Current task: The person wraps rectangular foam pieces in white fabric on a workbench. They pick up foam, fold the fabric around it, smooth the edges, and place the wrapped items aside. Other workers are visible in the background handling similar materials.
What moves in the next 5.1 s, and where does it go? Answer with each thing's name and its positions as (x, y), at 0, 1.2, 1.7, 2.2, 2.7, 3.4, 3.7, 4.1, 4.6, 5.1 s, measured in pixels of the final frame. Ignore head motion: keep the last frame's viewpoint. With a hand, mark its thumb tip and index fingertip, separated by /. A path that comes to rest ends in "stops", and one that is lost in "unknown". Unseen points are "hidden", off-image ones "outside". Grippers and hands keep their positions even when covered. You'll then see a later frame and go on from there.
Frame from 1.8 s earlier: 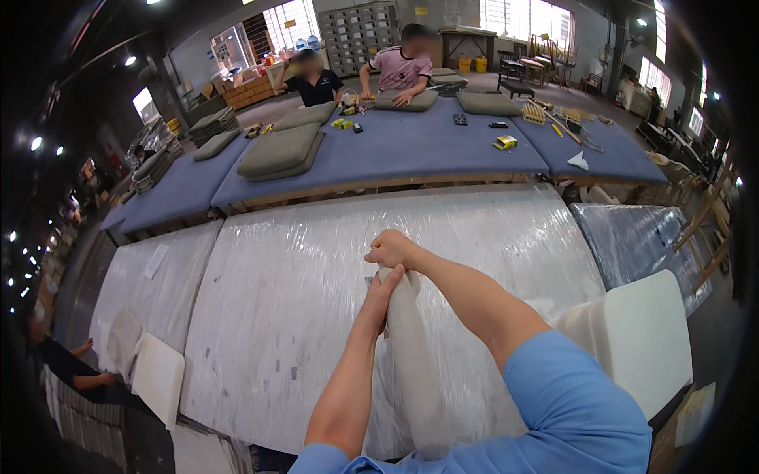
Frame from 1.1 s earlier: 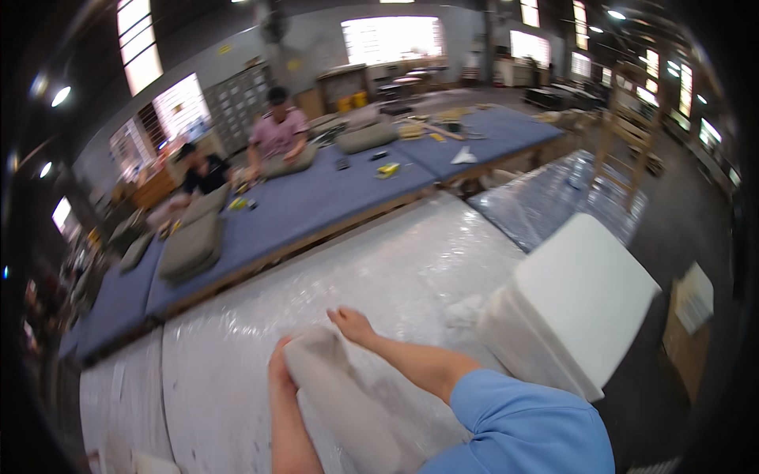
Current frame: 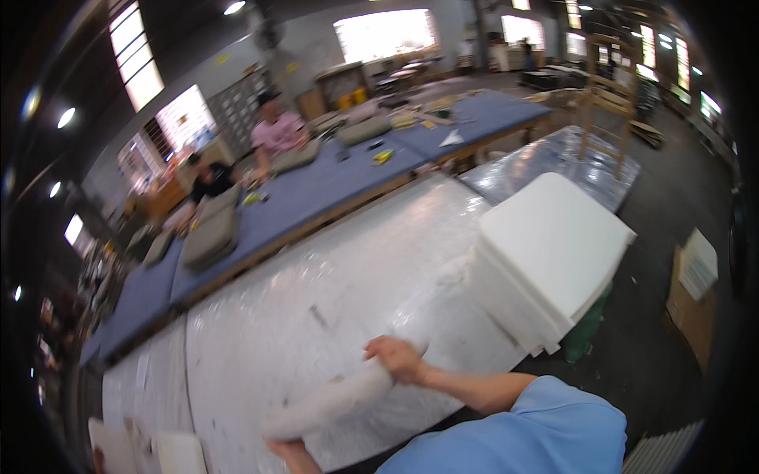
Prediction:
foam cushion in off-white fabric cover: (338, 401) (331, 365) (370, 387) (348, 396) (331, 391) (340, 398) (345, 409) (341, 400) (363, 398) (364, 398)
left hand: (261, 425)/(270, 408) (289, 383)/(271, 370) (368, 373)/(366, 365) (345, 381)/(322, 362) (322, 392)/(303, 376) (292, 403)/(271, 388) (277, 425)/(274, 416) (312, 456)/(307, 440) (314, 435)/(328, 427) (334, 436)/(317, 423)
right hand: (376, 351)/(367, 355) (387, 285)/(388, 309) (456, 354)/(444, 355) (369, 399)/(358, 375) (338, 395)/(335, 376) (376, 379)/(378, 379) (417, 363)/(418, 378) (370, 316)/(370, 325) (396, 318)/(396, 326) (394, 320)/(394, 328)

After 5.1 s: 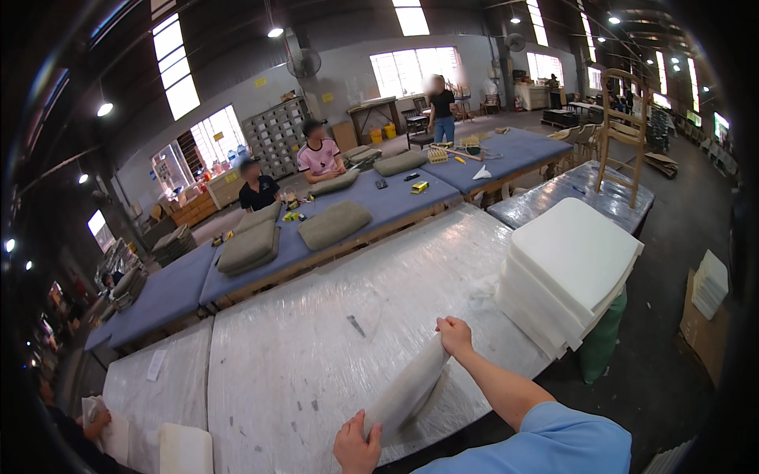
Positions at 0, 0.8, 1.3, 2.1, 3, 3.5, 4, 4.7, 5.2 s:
left hand: (377, 427)/(360, 414) (373, 430)/(359, 420) (370, 428)/(359, 422) (402, 421)/(372, 404) stops

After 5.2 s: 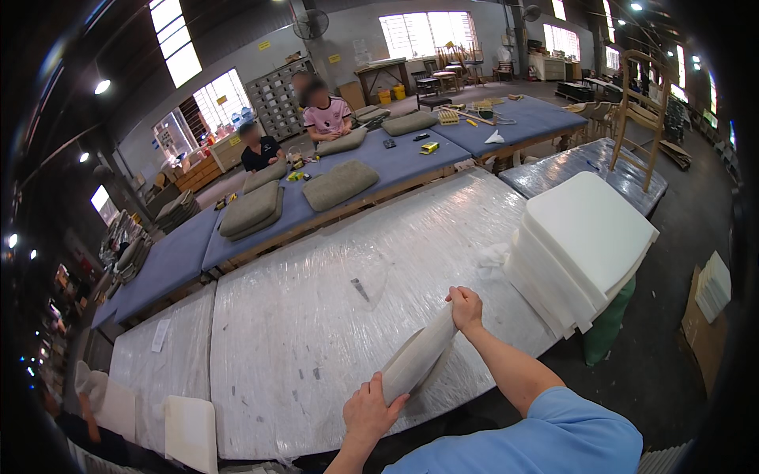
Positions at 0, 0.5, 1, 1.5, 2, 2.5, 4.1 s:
foam cushion in off-white fabric cover: (416, 359) (416, 358) (414, 357) (414, 356) (414, 353) (413, 351) (429, 345)
left hand: (407, 397)/(376, 376) (405, 396)/(376, 376) (404, 395)/(374, 375) (403, 395)/(374, 374) (417, 372)/(393, 348) (451, 335)/(434, 320) (445, 316)/(428, 308)
right hand: (453, 289)/(448, 298) (451, 288)/(448, 298) (450, 287)/(446, 298) (450, 286)/(446, 296) (449, 285)/(445, 295) (452, 287)/(447, 299) (440, 302)/(431, 319)

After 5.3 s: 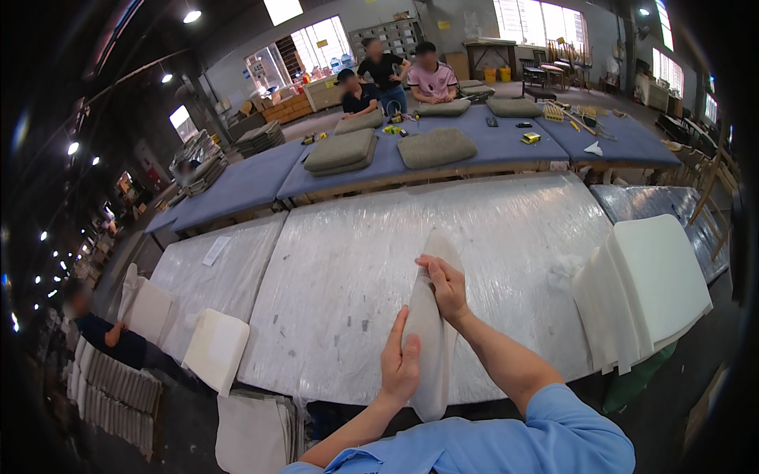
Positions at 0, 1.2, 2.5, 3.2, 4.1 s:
foam cushion in off-white fabric cover: (432, 329) (448, 319) (464, 330) (452, 327) (459, 325)
left hand: (412, 337)/(403, 310) (433, 312)/(430, 291) (461, 277)/(445, 252) (446, 229)/(453, 233) (440, 237)/(455, 254)
right hand: (432, 264)/(419, 263) (470, 305)/(460, 288) (454, 237)/(464, 231) (453, 214)/(453, 235) (474, 226)/(470, 240)

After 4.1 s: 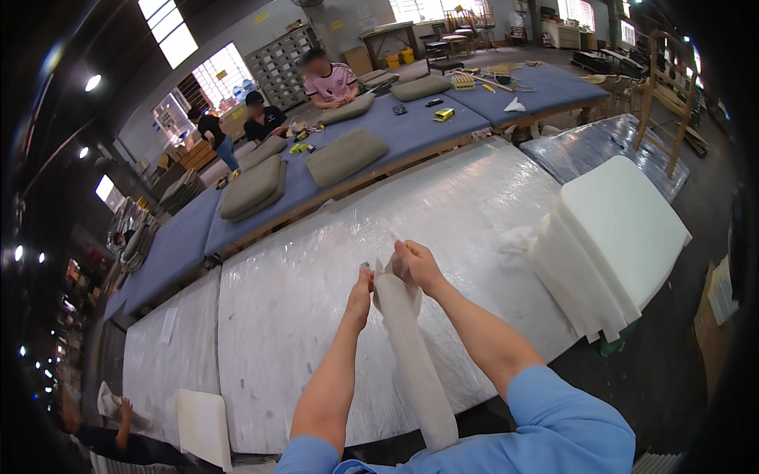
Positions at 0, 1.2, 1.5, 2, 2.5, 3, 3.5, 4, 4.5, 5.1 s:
foam cushion in off-white fabric cover: (413, 353) (409, 352) (411, 355) (408, 354) (410, 353) (398, 341) (406, 348) stops
left hand: (361, 266)/(384, 277) (354, 241)/(365, 253) (357, 229)/(367, 246) (352, 233)/(363, 251) (354, 235)/(363, 252) (459, 358)/(487, 342) outside outside outside outside
right hand: (394, 244)/(394, 260) (384, 271)/(374, 276) stops

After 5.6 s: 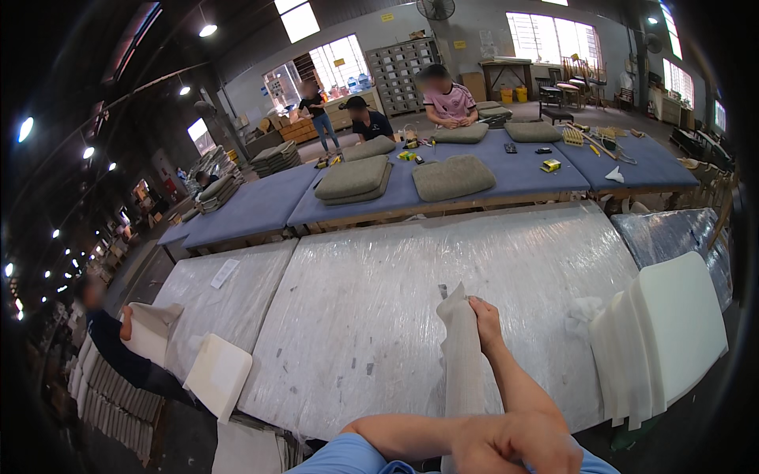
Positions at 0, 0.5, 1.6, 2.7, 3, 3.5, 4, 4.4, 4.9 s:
left hand: outside (474, 281)/(469, 270) (452, 301)/(455, 296) (463, 290)/(470, 301) (465, 288)/(473, 299) (459, 287)/(470, 302) (458, 287)/(465, 299) (449, 267)/(454, 270) (457, 252)/(459, 262)
right hand: (470, 297)/(459, 303) (470, 297)/(458, 303) (468, 296)/(458, 305) (467, 269)/(474, 287) (459, 271)/(472, 285) (464, 273)/(468, 280) (467, 265)/(471, 282) (469, 290)/(462, 304) (467, 293)/(459, 306)

